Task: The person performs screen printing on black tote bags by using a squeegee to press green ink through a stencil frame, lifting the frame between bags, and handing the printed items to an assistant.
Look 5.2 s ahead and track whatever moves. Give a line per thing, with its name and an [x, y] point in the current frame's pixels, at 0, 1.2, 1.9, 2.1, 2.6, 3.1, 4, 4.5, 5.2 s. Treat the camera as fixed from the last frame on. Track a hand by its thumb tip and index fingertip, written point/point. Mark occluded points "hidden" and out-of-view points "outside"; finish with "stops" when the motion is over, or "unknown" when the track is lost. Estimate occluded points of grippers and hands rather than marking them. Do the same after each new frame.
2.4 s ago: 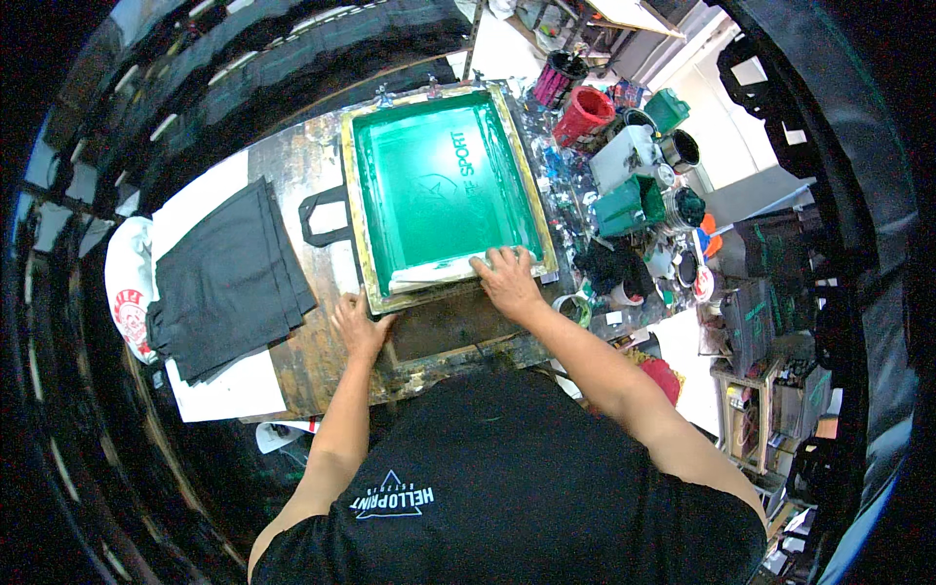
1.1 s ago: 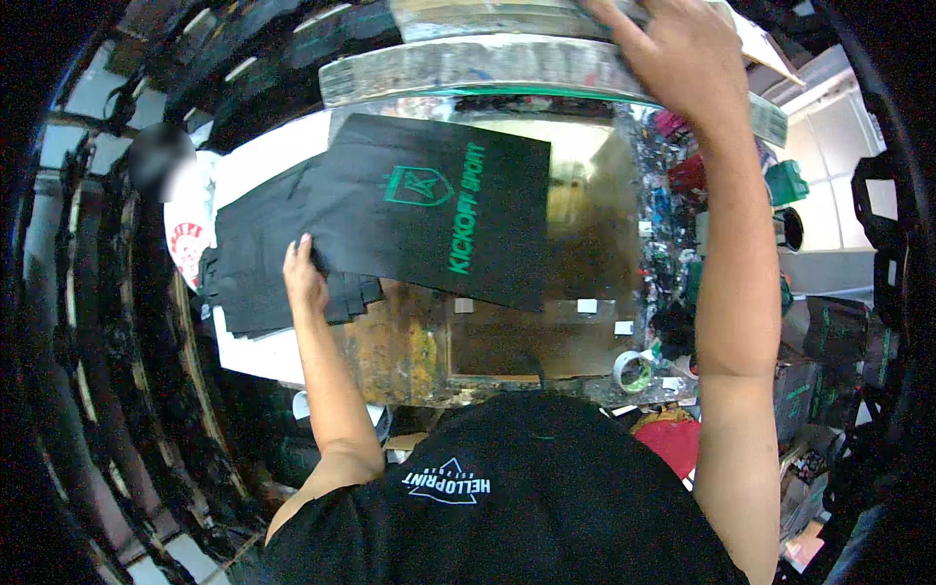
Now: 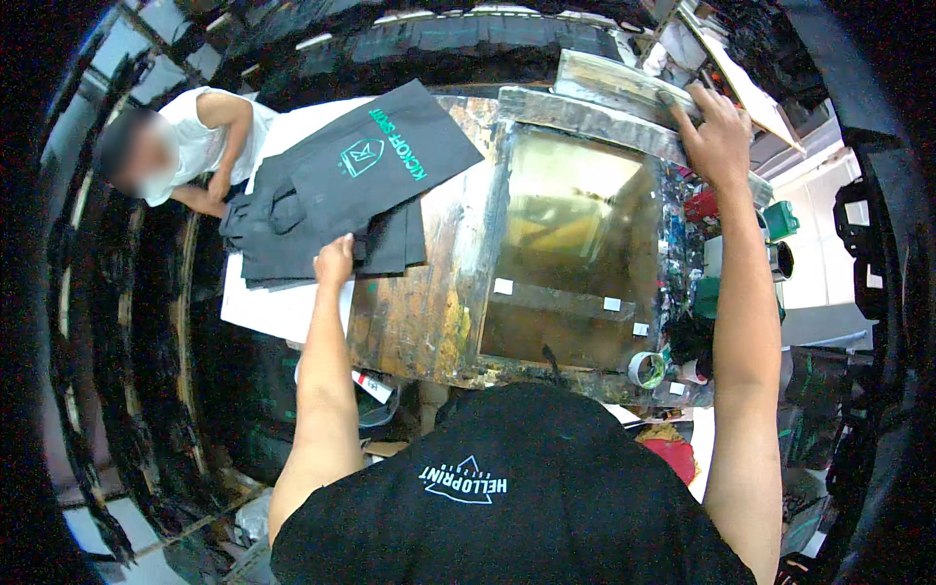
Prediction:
wooden screen printing frame with green mesh: [622, 129] [645, 121] [603, 197] [587, 209] [578, 219] [563, 231] [589, 215] stops
wooden squeegee: [636, 88] [629, 67] [593, 213] [580, 239] [568, 225] [565, 139] [572, 178] [568, 293] [582, 276]
black tote bag: [344, 246] [569, 221] [462, 192] stops
left hand: [350, 236]/[345, 238] [618, 331]/[623, 278] [445, 231]/[501, 230] [458, 269]/[486, 276] [462, 278]/[484, 287] [470, 285]/[484, 319] [552, 183]/[531, 165] [545, 299]/[526, 278] [499, 294]/[473, 258]
right hand: [675, 105]/[692, 87] [662, 54]/[684, 79] [637, 236]/[642, 198] [620, 267]/[620, 230] [607, 239]/[602, 215] [594, 148]/[587, 122] [597, 185]/[592, 173] [593, 298]/[590, 285] [603, 290]/[605, 265]

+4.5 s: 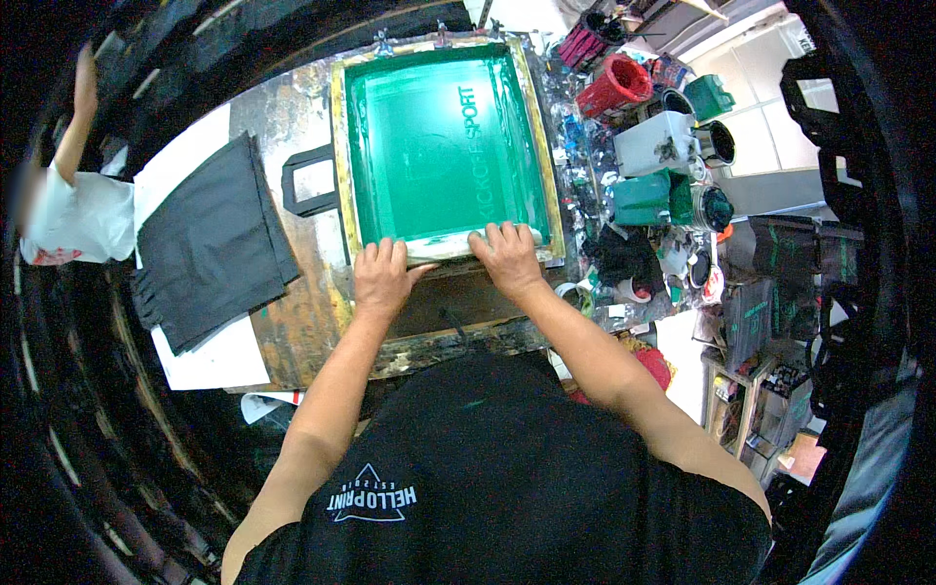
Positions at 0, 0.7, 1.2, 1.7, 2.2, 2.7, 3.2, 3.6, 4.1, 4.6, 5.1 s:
wooden screen printing frame with green mesh: [446, 154] [446, 153] [436, 68] [416, 5] [434, 26] [447, 48] [444, 66] [427, 64] [432, 39] [431, 24] [435, 156]
wooden squeegee: [450, 249] [448, 236] [403, 6] outside outside outside [423, 11] [401, 12] outside outside [432, 189]
black tote bag: [310, 181] [310, 181] [438, 164] [364, 160] [218, 203] [177, 234] stops
black tote bag: [215, 241] [215, 241] [215, 241] [215, 241] [215, 241] [237, 288] [213, 284] [297, 207] [431, 150] [443, 158] [306, 183]
left hand: [428, 263]/[397, 250] [376, 276]/[335, 250] [366, 219]/[315, 211] [237, 197]/[244, 202] [174, 294]/[179, 297] [270, 271]/[255, 275] [237, 263]/[236, 271] [374, 263]/[348, 234] [523, 258]/[502, 197] [532, 254]/[498, 195] [306, 280]/[356, 256]
right hand: [482, 243]/[473, 231] [481, 242]/[472, 215] outside outside outside [482, 0]/outside [456, 9]/outside outside outside outside [490, 196]/[478, 155]

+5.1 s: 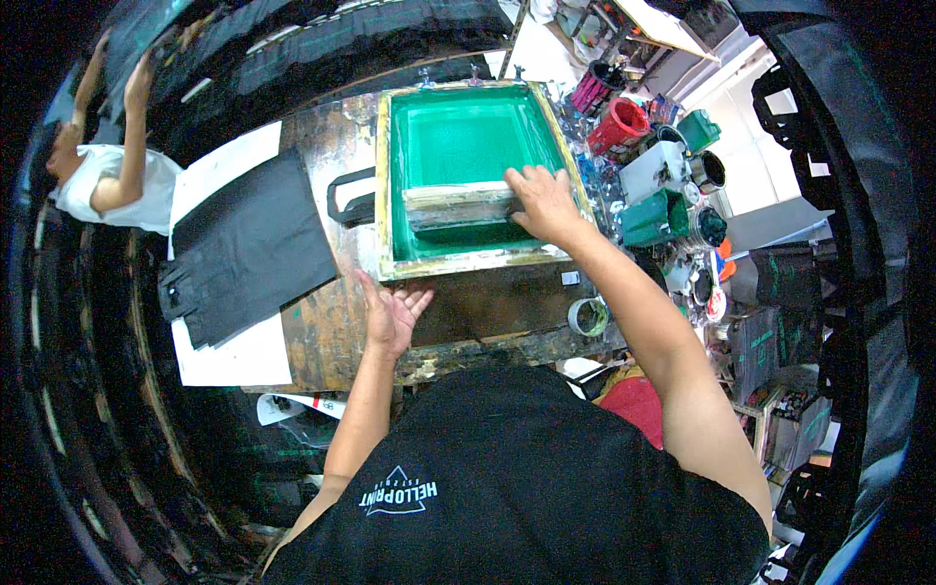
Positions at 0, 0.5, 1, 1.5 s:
wooden screen printing frame with green mesh: [475, 175] [478, 181] [476, 198] [475, 189]
wooden squeegee: [471, 205] [464, 212] [450, 106] [479, 211]
left hand: [354, 271]/[395, 264] [372, 282]/[398, 284] [369, 287]/[400, 296] [371, 283]/[392, 295]
right hand: [520, 214]/[511, 177] [510, 218]/[500, 192] [480, 109]/[467, 84] [520, 218]/[512, 183]

